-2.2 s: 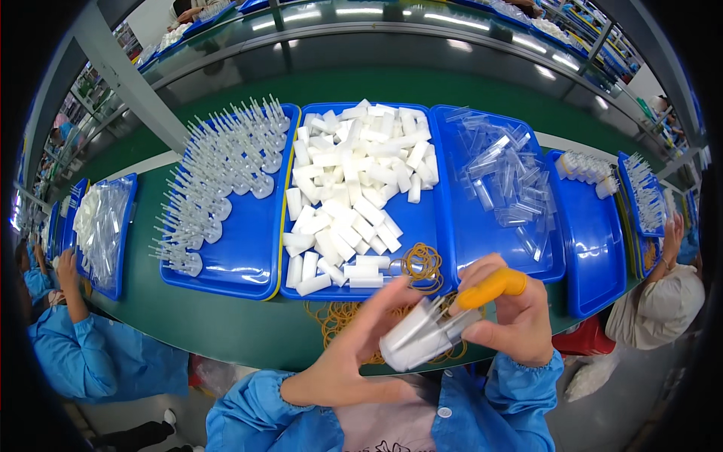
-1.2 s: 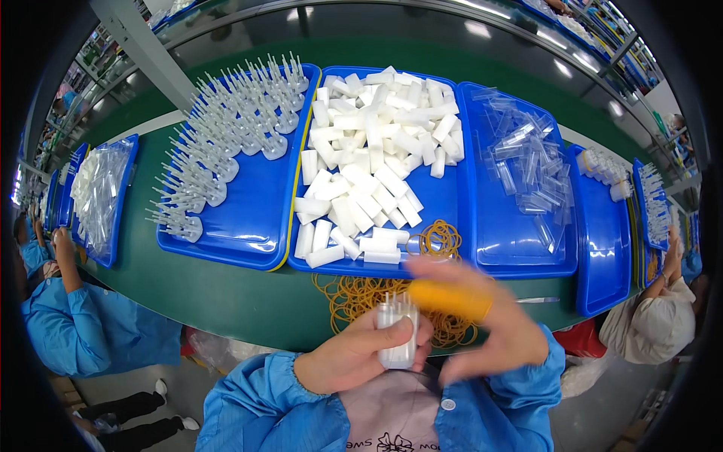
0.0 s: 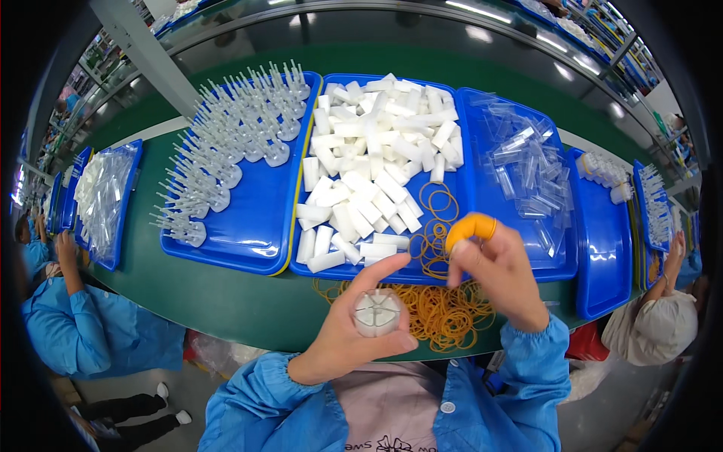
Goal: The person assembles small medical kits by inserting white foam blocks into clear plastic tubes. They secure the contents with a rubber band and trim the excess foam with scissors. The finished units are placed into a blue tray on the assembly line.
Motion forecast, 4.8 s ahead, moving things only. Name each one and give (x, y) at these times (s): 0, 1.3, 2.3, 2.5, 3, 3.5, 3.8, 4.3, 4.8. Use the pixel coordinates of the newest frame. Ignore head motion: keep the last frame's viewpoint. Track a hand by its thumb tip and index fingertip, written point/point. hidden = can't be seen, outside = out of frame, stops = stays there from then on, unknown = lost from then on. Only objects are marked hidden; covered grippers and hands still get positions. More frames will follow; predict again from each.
assembled foam and clear plastic cylinder: (376, 313) (332, 328) (398, 333) (410, 333) (423, 354) (425, 344) (426, 342) (430, 339) (432, 336)
orange rubber band: (454, 269) hidden hidden hidden (422, 354) (427, 336) (428, 335) stops
left hand: (418, 344)/(411, 272) (373, 370)/(370, 325) (445, 378)/(439, 321) (438, 370)/(442, 317) (415, 359)/(434, 328) (413, 336)/(433, 304) (413, 329)/(438, 308) (425, 335)/(433, 297) (430, 330)/(437, 294)
right hand: (454, 249)/(448, 248) (458, 364)/(451, 340) (406, 393)/(435, 342) (409, 392)/(461, 340) (417, 384)/(438, 339) (420, 377)/(453, 312) (422, 372)/(451, 315) (434, 367)/(459, 311) (430, 372)/(455, 309)

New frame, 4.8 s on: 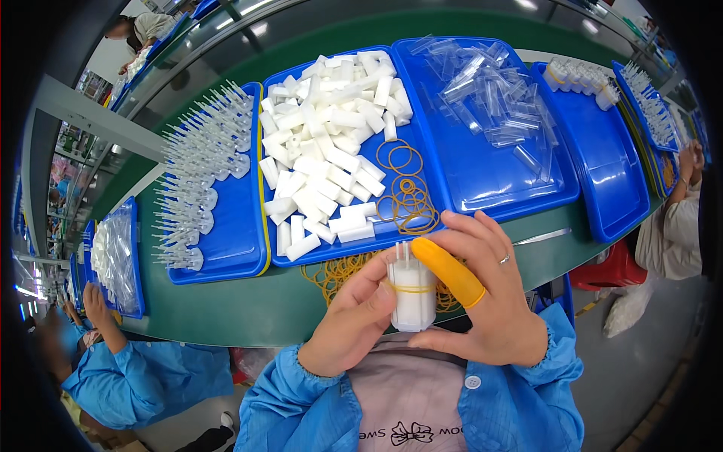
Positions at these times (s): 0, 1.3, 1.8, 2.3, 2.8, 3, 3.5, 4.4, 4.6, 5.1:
assembled foam and clear plastic cylinder: (411, 294) (409, 285) (421, 299) (423, 287) (425, 286) (418, 290) (453, 338) (604, 101) (611, 102) (426, 383)
orange rubber band: (411, 289) (409, 277) (422, 296) (422, 280) (425, 278) (418, 286) (447, 350) hidden hidden hidden
left hand: (396, 286)/(416, 249) (387, 281)/(424, 253) (386, 277)/(442, 277) (397, 273)/(436, 263) (396, 270)/(445, 265) (391, 277)/(435, 264) (434, 336)/(459, 302) (242, 294)/(244, 284) (253, 294)/(257, 284) (422, 387)/(411, 311)
right hand: (424, 333)/(423, 259) (422, 330)/(422, 246) (438, 320)/(447, 210) (412, 324)/(427, 253) (427, 320)/(439, 249) (421, 318)/(433, 258) (468, 370)/(447, 308) (596, 103)/(611, 101) (607, 104)/(623, 99) (446, 421)/(440, 357)

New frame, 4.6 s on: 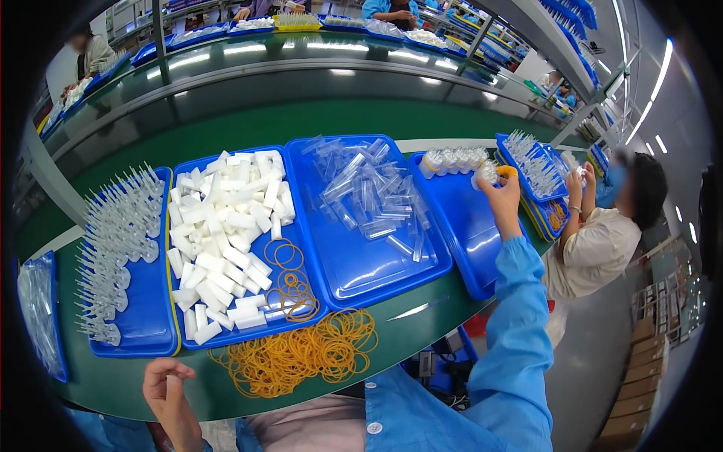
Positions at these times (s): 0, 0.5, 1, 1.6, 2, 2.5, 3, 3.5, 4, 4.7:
assembled foam and clear plastic cylinder: (486, 175) (329, 432) (306, 345) (304, 352) (317, 354) (315, 362) (310, 376) (296, 364) stops
orange rubber band: hidden hidden (259, 365) (256, 362) (277, 371) (282, 378) (280, 388) (276, 375) (283, 369) (277, 370)
metal tweezers: (416, 310) (416, 310) (413, 310) (446, 316) (441, 319) (355, 324) (350, 334) (353, 289) (357, 291) (330, 309)
left hand: (172, 371)/(173, 363) (333, 441)/(302, 380) (268, 387)/(278, 335) (214, 353)/(285, 337) (297, 392)/(286, 330) (310, 389)/(276, 330) (309, 395)/(278, 341) (302, 384)/(278, 332) (265, 364)/(292, 330) (296, 372)/(278, 326)
right hand: (481, 178)/(498, 169) outside/(328, 410) (418, 316)/(419, 303) (462, 302)/(443, 303) (462, 315)/(435, 312) (346, 326)/(333, 322) (314, 353)/(310, 348) (350, 288)/(336, 289) (354, 291)/(339, 291) (305, 328)/(301, 321)

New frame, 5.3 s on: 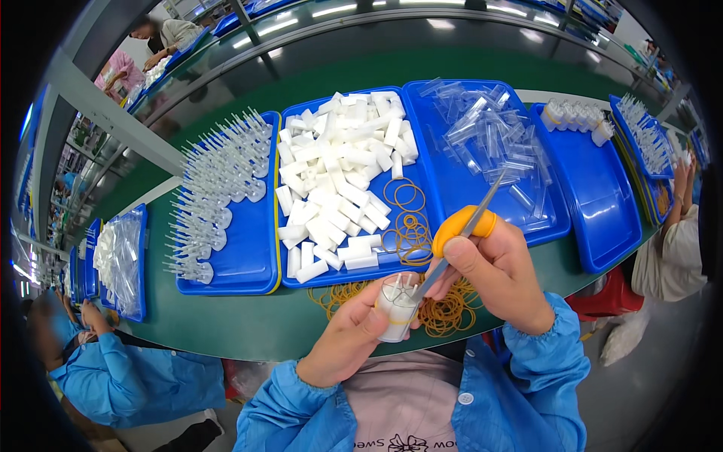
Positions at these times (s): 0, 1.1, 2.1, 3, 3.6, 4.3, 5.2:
assembled foam and clear plastic cylinder: (396, 310) (392, 330) (593, 136) stops
orange rubber band: (395, 321) (403, 347) hidden hidden hidden hidden hidden
metal tweezers: (461, 237) (531, 263) stops
gray pronged plastic base: (201, 271) (201, 271) (201, 271) (201, 271) (191, 271) (180, 293) (393, 337)
white foam block: hidden hidden hidden (381, 166) (397, 163) (419, 171) (438, 272)
left hand: (379, 308)/(412, 279) (379, 311)/(434, 306) (236, 309)/(240, 303) (243, 322)/(247, 318) (211, 274)/(202, 270) (183, 304)/(173, 300) (379, 355)/(381, 339)
right hand: (449, 243)/(435, 243) (473, 343)/(479, 289) (609, 141)/(624, 135) unknown

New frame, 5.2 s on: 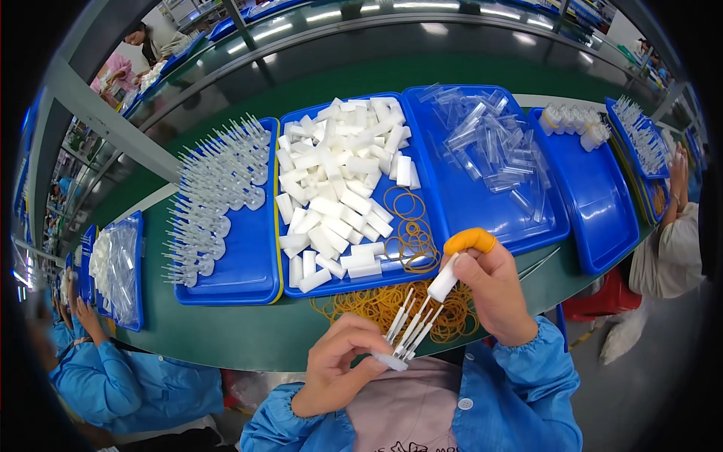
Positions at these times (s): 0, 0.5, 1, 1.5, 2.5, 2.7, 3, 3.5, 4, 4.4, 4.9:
gray pronged plastic base: (400, 345) (398, 345) (359, 325) (352, 318) (364, 303) (355, 301) (357, 303) (373, 308) (383, 308) (374, 311) (307, 316)
white foam block: (445, 279) (421, 319) (360, 307) (363, 306) (381, 291) hidden hidden hidden hidden hidden hidden
white foam block: (403, 171) (403, 171) (401, 171) (393, 214) (359, 285) (362, 285) (363, 289) (378, 294) (389, 294) hidden hidden
white foam block: hidden hidden hidden hidden hidden hidden (408, 196) (393, 225) (402, 233) (378, 301) (310, 304)
left hand: (387, 363)/(389, 348) (391, 359)/(389, 343) (356, 339)/(341, 327) (345, 334)/(337, 321) (357, 320)/(349, 302) (347, 314)/(343, 298) (347, 316)/(347, 301) (363, 322)/(368, 307) (370, 322)/(378, 307) (365, 318)/(358, 296) (298, 332)/(293, 318)
right hand: (458, 257)/(448, 247) (431, 305)/(427, 291) (406, 181)/(410, 155) (399, 201)/(394, 211) (396, 200)/(399, 183) (405, 192)/(412, 176) (402, 196)/(397, 182) (396, 202)/(395, 219) (387, 205)/(393, 230) (363, 284)/(380, 277) (306, 238)/(305, 229)

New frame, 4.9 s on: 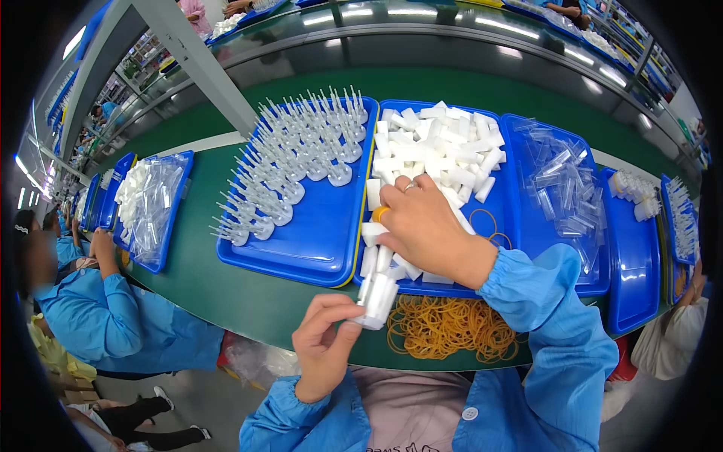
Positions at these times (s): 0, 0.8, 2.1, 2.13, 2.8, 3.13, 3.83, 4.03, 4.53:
gray pronged plastic base: (373, 310) (406, 320) (410, 312) (410, 312) (425, 316) (434, 315) (455, 307) (446, 294) (436, 299)
white foam block: (382, 298) (419, 311) hidden hidden hidden hidden hidden hidden hidden
white foam block: (375, 231) (433, 264) (423, 303) (424, 303) (442, 308) hidden hidden hidden hidden
white foam block: hidden hidden (430, 245) (431, 245) (447, 259) (444, 292) hidden hidden hidden
left hand: (361, 323)/(360, 308) (393, 334)/(401, 327) (393, 324)/(399, 312) (394, 325)/(401, 313) (408, 336)/(427, 324) (423, 337)/(425, 320) (441, 306)/(461, 267) (424, 292)/(448, 267) (415, 293)/(442, 271)
right hand: (390, 231)/(390, 221) (431, 245)/(424, 249) (441, 233)/(435, 231) (442, 234)/(435, 232) (437, 237)/(449, 249) (446, 285)/(448, 274) (544, 184)/(545, 145) (556, 200)/(551, 174) (573, 217)/(570, 200)

